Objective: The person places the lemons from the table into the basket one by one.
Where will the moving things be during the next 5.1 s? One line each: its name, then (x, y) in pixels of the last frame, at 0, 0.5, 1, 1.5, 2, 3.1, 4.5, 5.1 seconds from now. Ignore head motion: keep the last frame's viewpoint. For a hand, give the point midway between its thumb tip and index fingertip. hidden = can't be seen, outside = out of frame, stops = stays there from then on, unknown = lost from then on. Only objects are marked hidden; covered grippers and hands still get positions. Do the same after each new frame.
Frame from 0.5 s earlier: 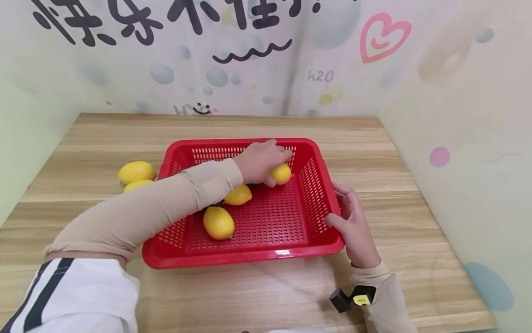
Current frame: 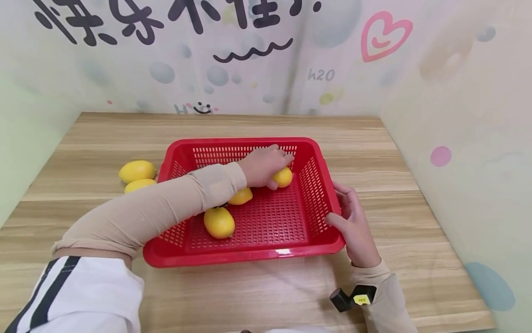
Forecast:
left hand: (285, 174) (280, 175) (269, 164) (235, 142) (215, 142) (163, 141) (133, 162) (138, 170)

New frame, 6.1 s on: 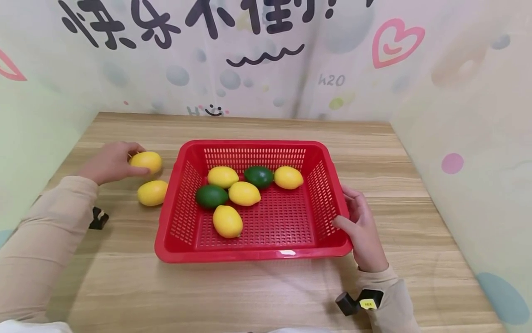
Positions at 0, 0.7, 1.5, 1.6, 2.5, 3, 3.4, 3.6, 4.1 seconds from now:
yellow lemon: (145, 164) (138, 152) (154, 145) (155, 145) (189, 141) (203, 144) (210, 144) (215, 146) (225, 149)
left hand: (149, 164) (142, 153) (158, 147) (159, 146) (192, 143) (207, 146) (213, 145) (218, 147) (229, 151)

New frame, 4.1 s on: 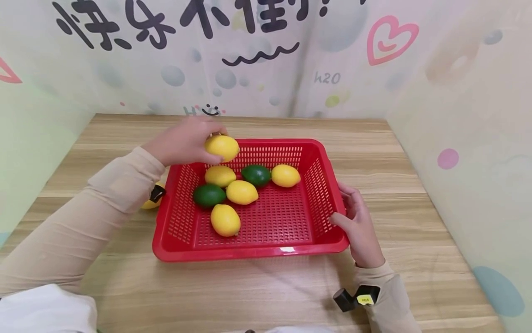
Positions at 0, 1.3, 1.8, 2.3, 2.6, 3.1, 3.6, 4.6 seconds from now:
yellow lemon: (221, 148) (247, 166) (252, 171) (257, 178) (260, 180) (265, 186) (268, 188) (267, 195)
left hand: (225, 150) (250, 169) (254, 174) (260, 179) (262, 183) (268, 187) (269, 189) (270, 195)

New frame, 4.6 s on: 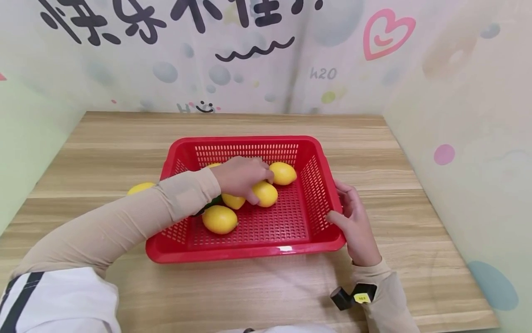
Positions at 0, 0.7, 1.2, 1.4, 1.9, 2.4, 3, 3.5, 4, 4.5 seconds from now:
left hand: (266, 193) (272, 187) (250, 170) (239, 167) (221, 164) (196, 157) (165, 154) (148, 168) (148, 185) (148, 195)

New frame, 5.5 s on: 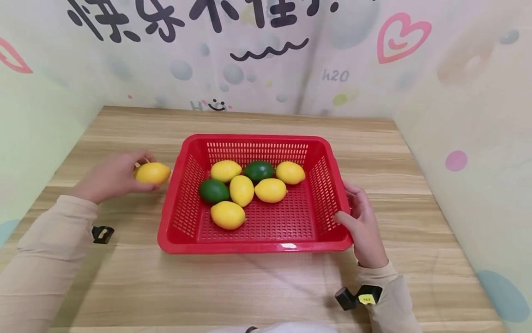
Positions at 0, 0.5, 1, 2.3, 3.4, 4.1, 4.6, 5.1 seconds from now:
yellow lemon: (153, 174) (155, 156) (161, 151) (185, 142) (205, 146) (220, 151) (231, 159) (245, 170)
left hand: (157, 178) (159, 160) (165, 155) (187, 147) (206, 148) (220, 153) (232, 160) (246, 172)

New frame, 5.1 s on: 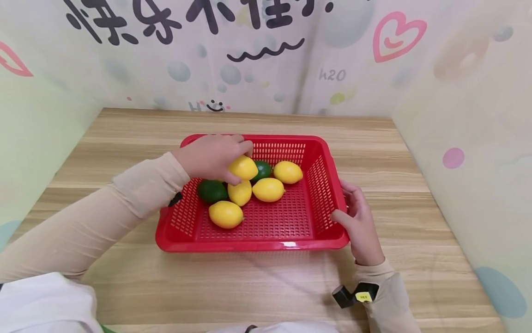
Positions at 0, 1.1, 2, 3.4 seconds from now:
yellow lemon: (241, 168) (253, 191) (266, 210) (266, 219)
left hand: (244, 171) (256, 193) (267, 212) (269, 219)

